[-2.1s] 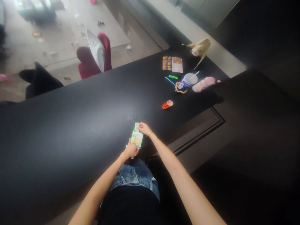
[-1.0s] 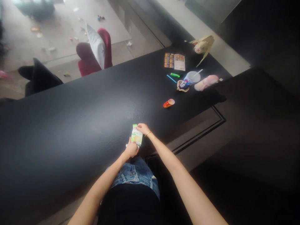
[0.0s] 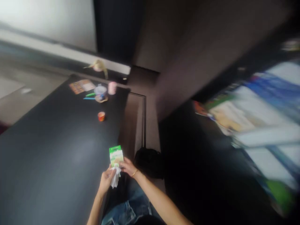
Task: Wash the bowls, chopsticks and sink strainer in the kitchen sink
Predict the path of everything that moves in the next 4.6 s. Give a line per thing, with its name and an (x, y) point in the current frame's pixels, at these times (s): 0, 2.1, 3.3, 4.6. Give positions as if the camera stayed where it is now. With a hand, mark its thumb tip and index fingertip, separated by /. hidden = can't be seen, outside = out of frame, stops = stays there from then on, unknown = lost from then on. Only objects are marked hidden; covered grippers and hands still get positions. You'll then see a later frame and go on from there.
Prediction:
crumpled white tissue: hidden (238, 162) outside outside
green and white bandage wrapper: hidden (218, 149) outside outside

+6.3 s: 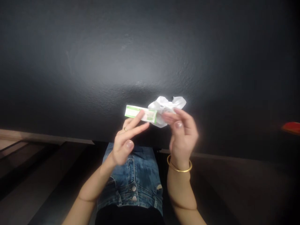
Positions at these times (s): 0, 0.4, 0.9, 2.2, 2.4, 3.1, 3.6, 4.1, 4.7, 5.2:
green and white bandage wrapper: (138, 113) (142, 124) (141, 122) (144, 127) (138, 127) (143, 76) stops
pink adhesive bandage: hidden hidden hidden hidden (124, 125) (136, 133) (136, 135) (137, 134) (138, 133) (147, 122)
small white bandage backing paper: hidden hidden hidden hidden hidden (136, 142) (137, 142) (140, 138) (140, 137) (104, 118)
right hand: (173, 120)/(173, 109) (149, 123)/(147, 121) (145, 124)/(139, 124) (146, 129)/(146, 113) (146, 130)/(143, 116) (135, 131)/(136, 133) (134, 133)/(139, 138) (135, 133)/(142, 138) (138, 132)/(143, 138) (148, 128)/(152, 134)

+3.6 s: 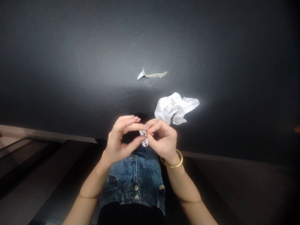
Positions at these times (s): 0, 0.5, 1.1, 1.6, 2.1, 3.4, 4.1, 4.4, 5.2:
pink adhesive bandage: (145, 134) (147, 132) (147, 132) (156, 121) (141, 133) (156, 146) (161, 144) (166, 142) (169, 138)
small white bandage backing paper: (145, 141) (147, 137) (147, 136) (111, 116) (114, 99) stops
left hand: (145, 139)/(137, 120) (146, 138)/(137, 122) (143, 134)/(135, 127) (113, 118)/(96, 115) (136, 140)/(143, 111) (167, 119)/(173, 115) (184, 122)/(193, 120) (201, 119)/(205, 123) (167, 112)/(167, 102)
right hand: (143, 132)/(148, 137) (144, 131)/(151, 137) (146, 131)/(151, 137) (156, 127)/(161, 133) (142, 140)/(148, 145) (160, 148)/(164, 153) (163, 143)/(165, 147) (167, 140)/(170, 145) (171, 140)/(176, 143)

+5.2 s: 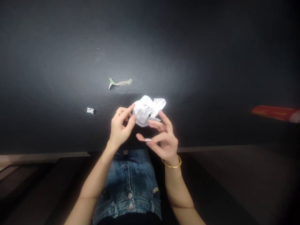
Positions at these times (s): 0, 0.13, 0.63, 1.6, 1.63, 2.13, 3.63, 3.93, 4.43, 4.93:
crumpled white tissue: (148, 110) (148, 110) (146, 111) (157, 104) stops
pink adhesive bandage: (143, 139) (153, 124) (149, 127) (135, 151) (134, 152) (137, 175) (137, 152) (135, 146) (137, 145) (136, 141)
left hand: (135, 116)/(136, 106) (139, 117)/(132, 104) (134, 116)/(135, 122) (130, 167)/(138, 138) (131, 167)/(138, 141) (140, 169)/(137, 155) (134, 148)/(139, 147) (132, 146)/(134, 146) (134, 144)/(137, 146) (131, 142)/(137, 142)
right hand: (145, 141)/(150, 143) (152, 131)/(154, 134) (149, 133)/(152, 136) (136, 149)/(140, 151) (136, 150)/(140, 151) (134, 161)/(136, 160) (135, 155)/(139, 152) (134, 157)/(139, 147) (134, 153)/(133, 143) (136, 147)/(138, 139)

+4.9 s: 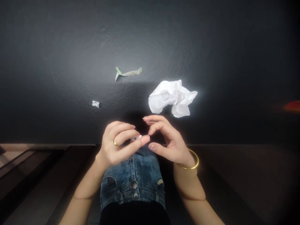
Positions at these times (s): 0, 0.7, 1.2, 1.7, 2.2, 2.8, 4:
crumpled white tissue: (171, 97) (171, 97) (171, 97) (171, 97) (171, 97) (169, 101) (163, 94)
pink adhesive bandage: (145, 139) (146, 133) (148, 135) (145, 136) (176, 119) (195, 95) (170, 121)
left hand: (140, 139)/(147, 140) (140, 137)/(152, 134) (142, 146)/(140, 129) (134, 145)/(150, 126) (124, 125)/(144, 119) (134, 110)/(154, 111) (132, 126)/(149, 110)
right hand: (146, 146)/(148, 137) (144, 137)/(146, 137) (150, 129)/(150, 133) (142, 131)/(145, 131) (169, 126)/(168, 119) (156, 111)/(188, 98) (170, 128)/(171, 123)

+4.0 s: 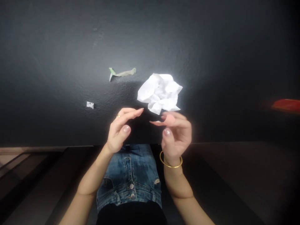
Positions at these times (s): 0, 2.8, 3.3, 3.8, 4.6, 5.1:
pink adhesive bandage: (164, 121) hidden outside outside outside outside
small clear spray bottle: hidden hidden outside outside outside (149, 207)

